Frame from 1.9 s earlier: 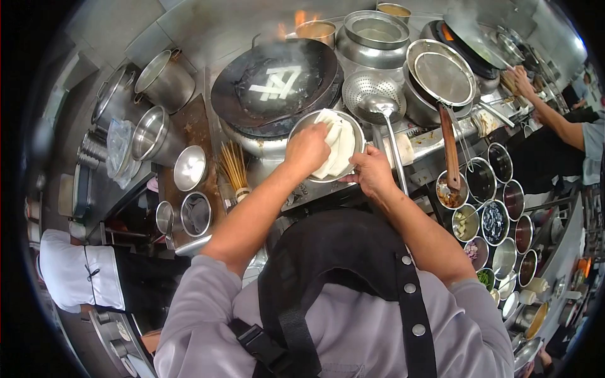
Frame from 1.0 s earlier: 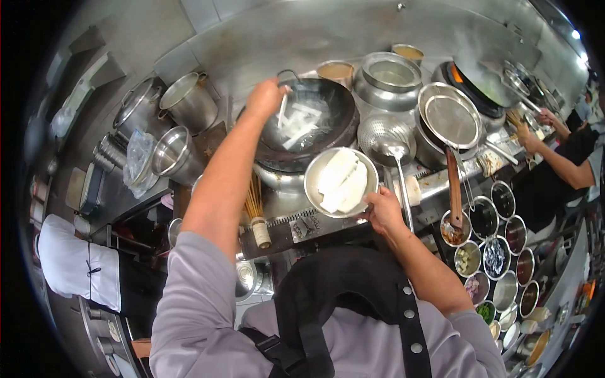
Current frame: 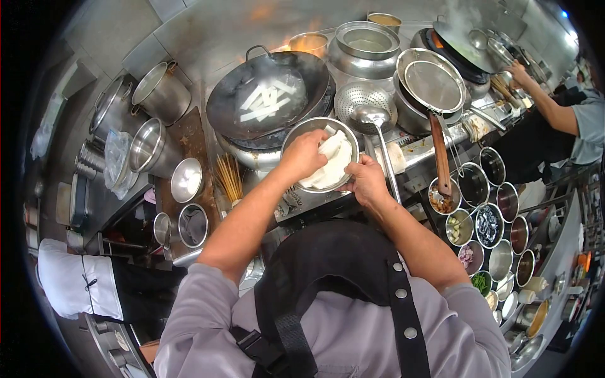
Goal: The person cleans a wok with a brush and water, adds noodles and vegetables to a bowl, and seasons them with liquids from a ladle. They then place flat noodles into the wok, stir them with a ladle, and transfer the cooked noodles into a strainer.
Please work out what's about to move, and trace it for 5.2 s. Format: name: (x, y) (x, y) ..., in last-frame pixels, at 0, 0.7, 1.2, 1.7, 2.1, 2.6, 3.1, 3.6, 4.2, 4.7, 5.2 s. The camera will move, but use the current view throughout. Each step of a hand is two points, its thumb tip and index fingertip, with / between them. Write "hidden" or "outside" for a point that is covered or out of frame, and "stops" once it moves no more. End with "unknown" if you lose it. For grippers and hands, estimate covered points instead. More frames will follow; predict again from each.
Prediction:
steel bowl: (320, 155) (327, 155) (332, 151) (323, 152) (322, 153) (324, 157) (319, 160) (323, 153) (319, 152) (306, 137) (243, 18)
white flat noodles: (330, 161) (331, 161) (333, 158) (340, 161) (326, 167) (326, 169) (337, 168) (330, 162) (325, 155) (320, 139) (275, 96)
left hand: (323, 152)/(321, 142) (258, 81)/(249, 77) (258, 78)/(251, 71) (318, 146)/(320, 139) (296, 106)/(300, 96) (304, 134)/(303, 130) (315, 166)/(314, 161) (311, 147)/(314, 135) (309, 148)/(309, 140) (279, 124)/(285, 119) (188, 74)/(184, 72)
right hand: (345, 163)/(351, 162) (353, 166)/(352, 158) (358, 164)/(356, 155) (347, 163)/(344, 154) (348, 164)/(349, 159) (347, 164)/(349, 160) (344, 170)/(350, 168) (347, 164)/(348, 159) (343, 162)/(345, 160) (334, 145)/(334, 140) (269, 19)/(267, 16)

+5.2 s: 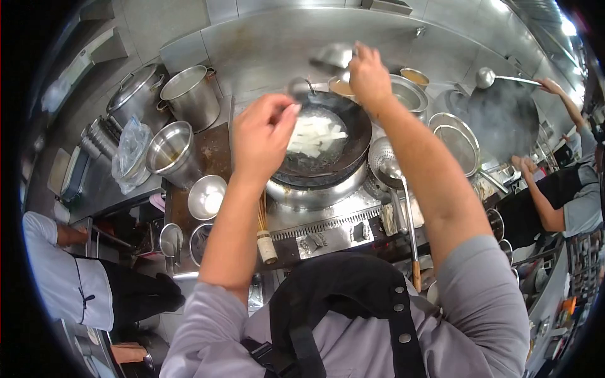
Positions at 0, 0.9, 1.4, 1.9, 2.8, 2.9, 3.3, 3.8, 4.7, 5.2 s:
steel bowl: (337, 60) outside hidden hidden hidden hidden hidden hidden hidden hidden
steel bowl of bean sprouts: hidden outside outside outside (438, 301) (440, 303) (468, 317) (481, 314) (480, 324) (483, 311)
handful of green scallions: hidden hidden hidden hidden (476, 328) (478, 331) (488, 330) (484, 306) (482, 319) (484, 305)
small metal spoon: hidden hidden hidden hidden (499, 324) (499, 324) (499, 324) (499, 324) (505, 319) (487, 344)
left hand: (296, 105)/(290, 100) (339, 195)/(331, 175) (471, 323)/(477, 315) outside/(456, 375) (421, 293)/(419, 292) (424, 294)/(422, 293) (460, 307)/(459, 305) (473, 308)/(472, 306) (473, 315)/(473, 313) (477, 305)/(478, 304)
right hand: (355, 69)/(353, 65) outside outside outside (481, 327)/(483, 325) (484, 329)/(484, 328) (493, 328)/(493, 326) (478, 334)/(478, 331) (509, 330)/(510, 327) (505, 346)/(501, 347)

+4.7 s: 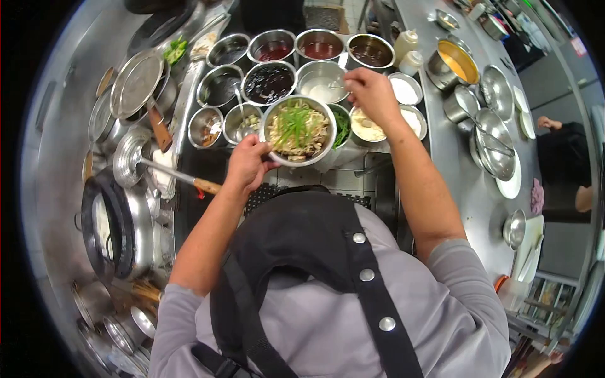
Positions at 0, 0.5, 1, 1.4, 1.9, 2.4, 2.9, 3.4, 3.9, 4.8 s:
steel bowl of bean sprouts: (298, 130) (263, 129) (274, 125) (287, 116) (290, 108) (285, 109) (320, 114) (290, 117) (319, 129) (339, 117)
handful of green scallions: (295, 124) (255, 124) (268, 119) (279, 112) (286, 100) (281, 103) (318, 107) (286, 109) (318, 122) (341, 112)
small metal spoon: (338, 77) (379, 110) (393, 106) (376, 92) (375, 92) (376, 93) (389, 126) (380, 130) (414, 125) (413, 124)
left hand: (270, 141)/(268, 140) (234, 145)/(231, 145) (248, 140)/(244, 140) (259, 129)/(256, 129) (263, 119)/(259, 120) (260, 121)/(254, 123) (290, 119)/(288, 118) (262, 127)/(260, 128) (292, 130)/(287, 130) (317, 119)/(312, 119)
right hand: (347, 81)/(345, 77) (395, 88)/(396, 94) (420, 107)/(415, 107) (393, 89)/(388, 88) (405, 95)/(398, 92) (403, 93)/(396, 91) (410, 125)/(403, 125) (408, 130)/(402, 129) (437, 127)/(428, 124) (450, 135)/(443, 131)

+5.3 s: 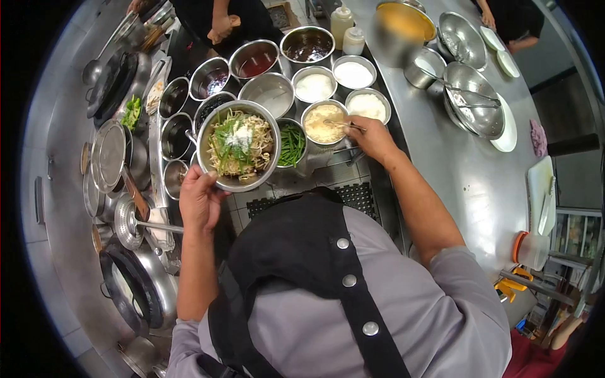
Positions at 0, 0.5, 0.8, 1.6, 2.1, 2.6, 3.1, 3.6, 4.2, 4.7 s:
steel bowl of bean sprouts: (238, 146) (404, 162) (444, 171) (456, 158) hidden hidden hidden hidden hidden hidden
handful of green scallions: (230, 140) (414, 157) (457, 170) hidden hidden hidden hidden hidden hidden hidden
long steel ladle with wooden handle: (159, 226) (159, 226) (159, 226) (159, 226) (143, 232) (85, 206) (73, 209) (74, 231) (87, 208) (60, 256)
bamboo wok brush: hidden hidden hidden (189, 335) (189, 335) (189, 335) (189, 335) (187, 335) (199, 335) (200, 341)
left hand: (214, 169)/(210, 170) (384, 160)/(379, 156) (441, 164)/(438, 163) (189, 275)/(196, 277) (192, 336)/(191, 333) (196, 348)/(196, 347) (196, 345)/(198, 345) (187, 341)/(187, 345) (198, 350)/(196, 352) (201, 362)/(199, 362)
right hand: (347, 129)/(347, 120) (381, 217)/(384, 207) (395, 236)/(398, 229) (324, 200)/(327, 198) (166, 246)/(155, 233) (90, 222)/(90, 222) (81, 219)/(81, 216) (68, 238)/(68, 237) (85, 214)/(84, 213) (68, 265)/(66, 263)

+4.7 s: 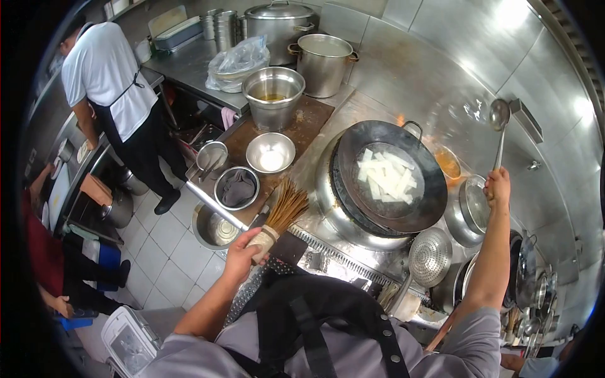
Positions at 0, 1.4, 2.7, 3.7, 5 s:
long steel ladle with wooden handle: (499, 151) (476, 292) (503, 267) (505, 300) (500, 239)
bamboo wok brush: (279, 218) (331, 245) (374, 300) (379, 296) (288, 204)
left hand: (260, 246)/(260, 228) (339, 251)/(341, 244) (403, 304)/(402, 297) (424, 302)/(423, 301) (290, 245)/(296, 234)
right hand: (491, 171)/(493, 165) (460, 330)/(470, 318) (502, 274)/(502, 270) (502, 310)/(507, 300) (492, 251)/(495, 248)

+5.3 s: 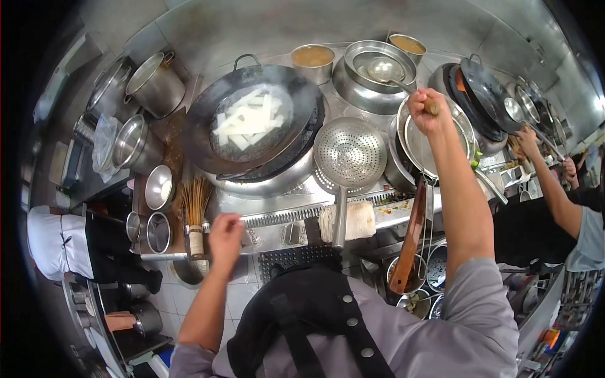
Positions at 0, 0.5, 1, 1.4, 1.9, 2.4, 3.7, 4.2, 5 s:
long steel ladle with wooden handle: (406, 88) (403, 163) (422, 186) (367, 218) (361, 225) stops
bamboo wok brush: (196, 214) (196, 214) (196, 214) (196, 214) (196, 214) (194, 219) (178, 226) (172, 213) (187, 219)
left hand: (240, 222)/(238, 217) (338, 145)/(338, 139) (327, 147)/(327, 147) (229, 262)/(229, 262) (199, 287)/(193, 278) (186, 265)/(178, 243) (149, 256)/(154, 240) (161, 241)/(159, 227) (184, 253)/(175, 244)
right hand: (420, 86)/(423, 89) (451, 199)/(443, 200) (434, 303)/(448, 260) (353, 287)/(365, 267) (319, 362)/(319, 356) (350, 377)/(353, 371) (360, 342)/(360, 334) (544, 141)/(535, 135) (386, 306)/(386, 292)

